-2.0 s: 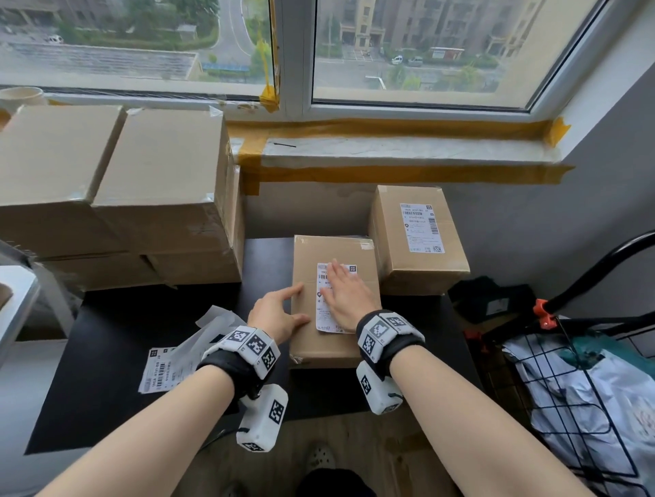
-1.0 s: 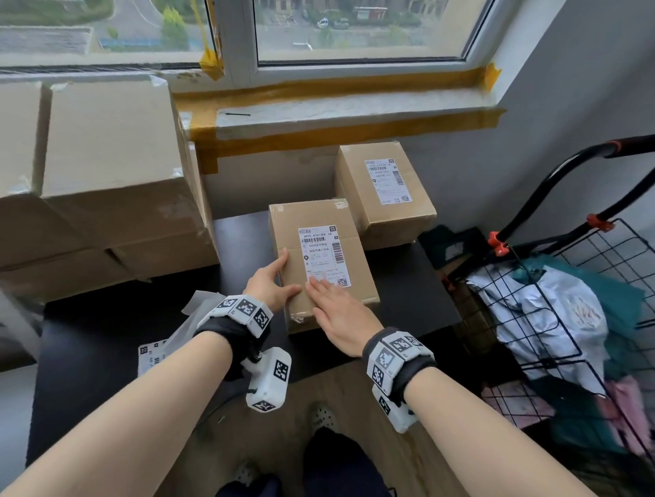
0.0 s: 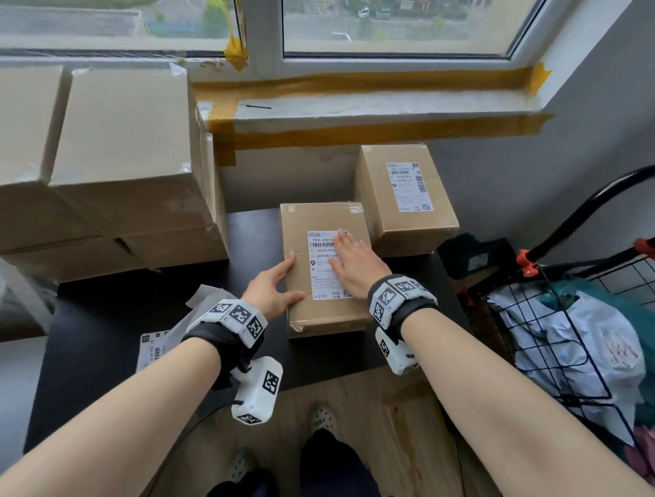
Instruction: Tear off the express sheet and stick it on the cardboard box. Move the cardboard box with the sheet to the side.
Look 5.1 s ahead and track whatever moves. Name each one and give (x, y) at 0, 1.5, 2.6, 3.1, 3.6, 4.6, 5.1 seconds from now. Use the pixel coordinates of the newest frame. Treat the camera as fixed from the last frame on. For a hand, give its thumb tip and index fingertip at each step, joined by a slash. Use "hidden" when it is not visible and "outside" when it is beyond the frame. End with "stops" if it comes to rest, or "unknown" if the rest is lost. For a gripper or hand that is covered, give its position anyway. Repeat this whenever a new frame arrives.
cardboard box: (327, 266) (328, 271) (401, 144) (429, 150) stops
left hand: (302, 293)/(289, 251) (300, 296)/(285, 272) (362, 181)/(358, 153) (402, 178)/(388, 153) (377, 166)/(367, 153) (32, 193)/(34, 186) (63, 183)/(72, 193)
right hand: (331, 258)/(336, 235) (370, 305)/(378, 274) (453, 185)/(452, 157) (488, 181)/(478, 160) (480, 158)/(474, 145) (159, 174)/(172, 153) (197, 170)/(208, 139)

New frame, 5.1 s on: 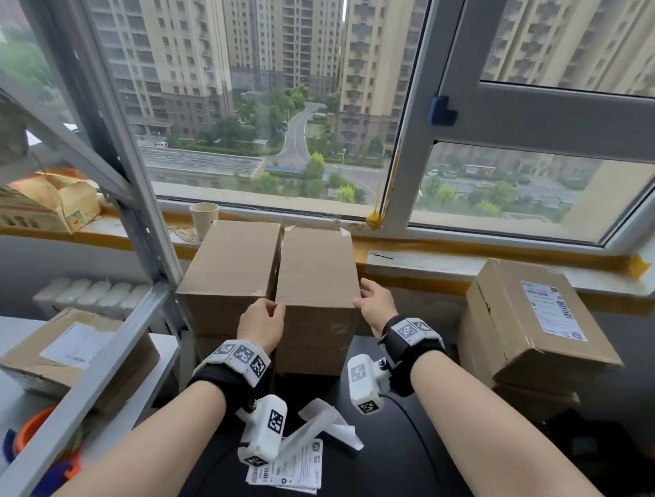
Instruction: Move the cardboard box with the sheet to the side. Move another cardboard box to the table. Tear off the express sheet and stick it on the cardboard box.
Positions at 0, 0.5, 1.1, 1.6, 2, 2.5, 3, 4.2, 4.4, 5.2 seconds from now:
cardboard box: (317, 282) (374, 276) (432, 360) (426, 384) (424, 390) (429, 386) stops
white express sheet: (290, 464) (290, 464) (290, 464) (290, 464) (290, 464) (290, 464) (290, 464) (276, 479) (279, 476) (282, 462)
left hand: (282, 302)/(278, 307) (337, 296)/(336, 296) (403, 393)/(397, 383) (399, 421)/(390, 398) (396, 427)/(391, 404) (342, 431)/(346, 413) (240, 478)/(259, 460) outside/(251, 457) outside/(256, 463) (259, 456)/(266, 464)
right hand: (356, 304)/(364, 283) (411, 315)/(420, 292) (491, 417)/(488, 384) (480, 444)/(476, 408) (477, 436)/(473, 404) (405, 424)/(397, 408) (290, 474)/(287, 459) outside/(270, 476) outside/(274, 475) (285, 478)/(285, 470)

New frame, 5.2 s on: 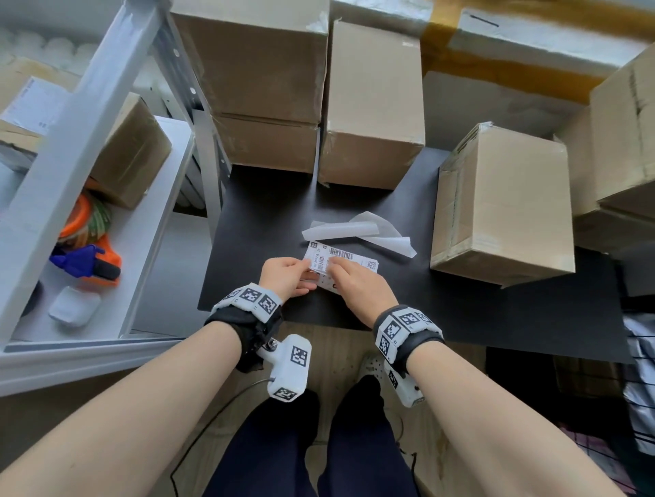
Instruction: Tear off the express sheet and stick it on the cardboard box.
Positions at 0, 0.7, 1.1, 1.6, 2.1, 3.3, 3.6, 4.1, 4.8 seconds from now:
white express sheet: (340, 265) (338, 260) (349, 251) (372, 249) (380, 246) (445, 183) (432, 187) (436, 182) (501, 176)
left hand: (308, 259)/(314, 267) (332, 256)/(338, 258) (341, 250)/(346, 255) (367, 242)/(362, 244) (346, 243)/(349, 240) (290, 220)/(294, 216) (338, 211)/(336, 201) (415, 215)/(406, 198) (459, 176)/(464, 176)
right hand: (337, 280)/(335, 273) (345, 280)/(344, 263) (349, 257)/(345, 248) (366, 239)/(365, 237) (405, 225)/(401, 231) (468, 181)/(463, 185) (459, 181)/(453, 187) (454, 177)/(439, 190) (526, 152)/(499, 165)

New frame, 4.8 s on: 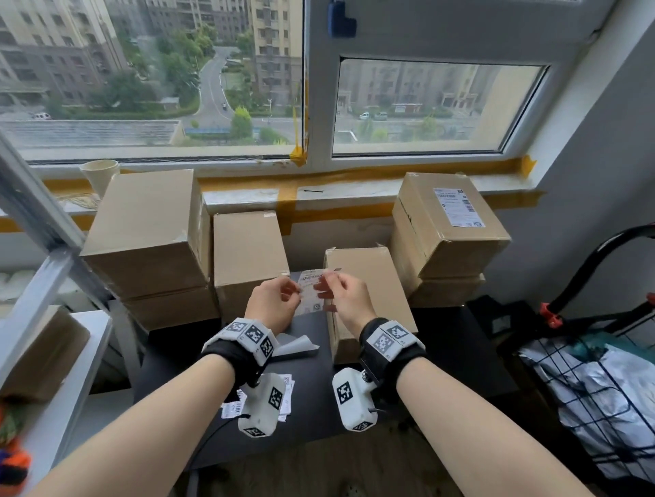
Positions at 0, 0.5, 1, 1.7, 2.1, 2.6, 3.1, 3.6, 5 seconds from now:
white express sheet: (311, 290) (351, 276) (371, 291) stops
left hand: (298, 294)/(302, 293) (342, 281)/(341, 278) (358, 292)/(349, 284) (354, 291)/(345, 287) (353, 308)/(335, 285) (361, 326)/(331, 285) (361, 330)/(332, 288) (355, 331)/(333, 293) (355, 334)/(328, 299)
right hand: (325, 271)/(318, 281) (367, 277)/(369, 279) (384, 284)/(390, 293) (380, 286)/(386, 293) (364, 292)/(363, 275) (369, 290)/(370, 271) (371, 308)/(366, 289) (366, 338)/(356, 314) (357, 308)/(347, 289)

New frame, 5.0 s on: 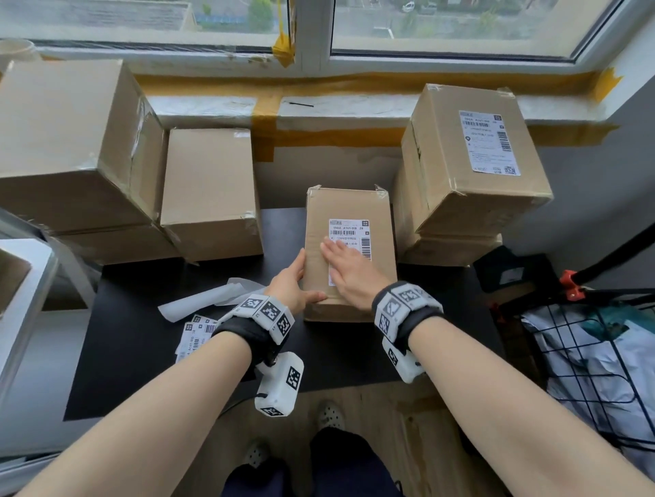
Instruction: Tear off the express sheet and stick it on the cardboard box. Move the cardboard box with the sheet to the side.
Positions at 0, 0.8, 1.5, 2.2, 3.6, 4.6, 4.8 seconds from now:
cardboard box: (349, 251) (348, 257) (344, 215) (365, 190) stops
cardboard box: (212, 193) (212, 193) (212, 193) (212, 193) (232, 195) (280, 227) (278, 230)
white express sheet: (349, 249) (349, 252) (345, 209) (365, 185) stops
left hand: (325, 297)/(301, 250) (328, 296)/(303, 270) (309, 252)/(304, 234) (327, 221)/(323, 202) (196, 247)/(196, 226) (238, 268)/(228, 245) (228, 267)/(220, 241)
right hand: (331, 267)/(323, 242) (377, 300)/(373, 268) (372, 247)/(385, 220) (377, 221)/(377, 200) (241, 238)/(233, 211) (306, 259)/(319, 233) (303, 256)/(313, 229)

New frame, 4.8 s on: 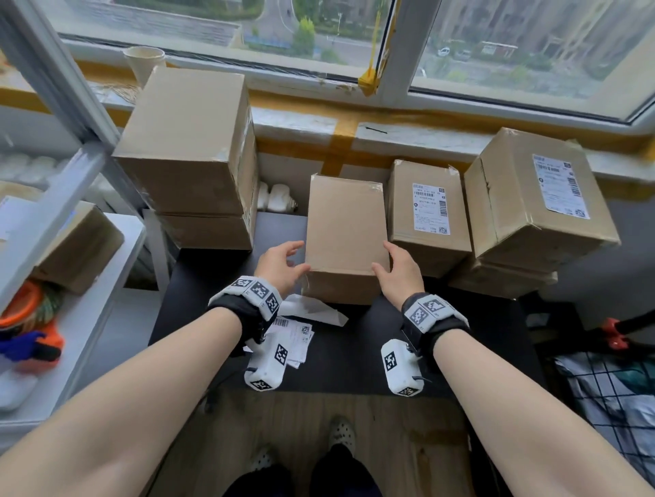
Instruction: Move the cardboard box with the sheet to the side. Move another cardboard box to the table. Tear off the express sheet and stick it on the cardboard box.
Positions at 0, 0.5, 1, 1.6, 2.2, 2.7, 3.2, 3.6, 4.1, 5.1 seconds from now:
white express sheet: (290, 339) (290, 339) (278, 333) (275, 353) (284, 345) (286, 335) (287, 325) (298, 305) (298, 287) (260, 292)
left hand: (308, 264)/(301, 240) (245, 335)/(253, 317) (234, 352)/(239, 338) (234, 354)/(243, 331) (226, 340)/(236, 343) (258, 335)/(258, 343) (271, 324)/(274, 328) (259, 335)/(259, 331) (272, 320)/(275, 316) (259, 293)/(266, 299)
right hand: (374, 264)/(383, 241) (292, 325)/(290, 303) (261, 353)/(268, 331) (259, 400)/(262, 359) (282, 363)/(280, 359) (281, 348)/(284, 346) (299, 330)/(292, 324) (305, 309)/(307, 309) (308, 297)/(309, 294) (266, 300)/(261, 295)

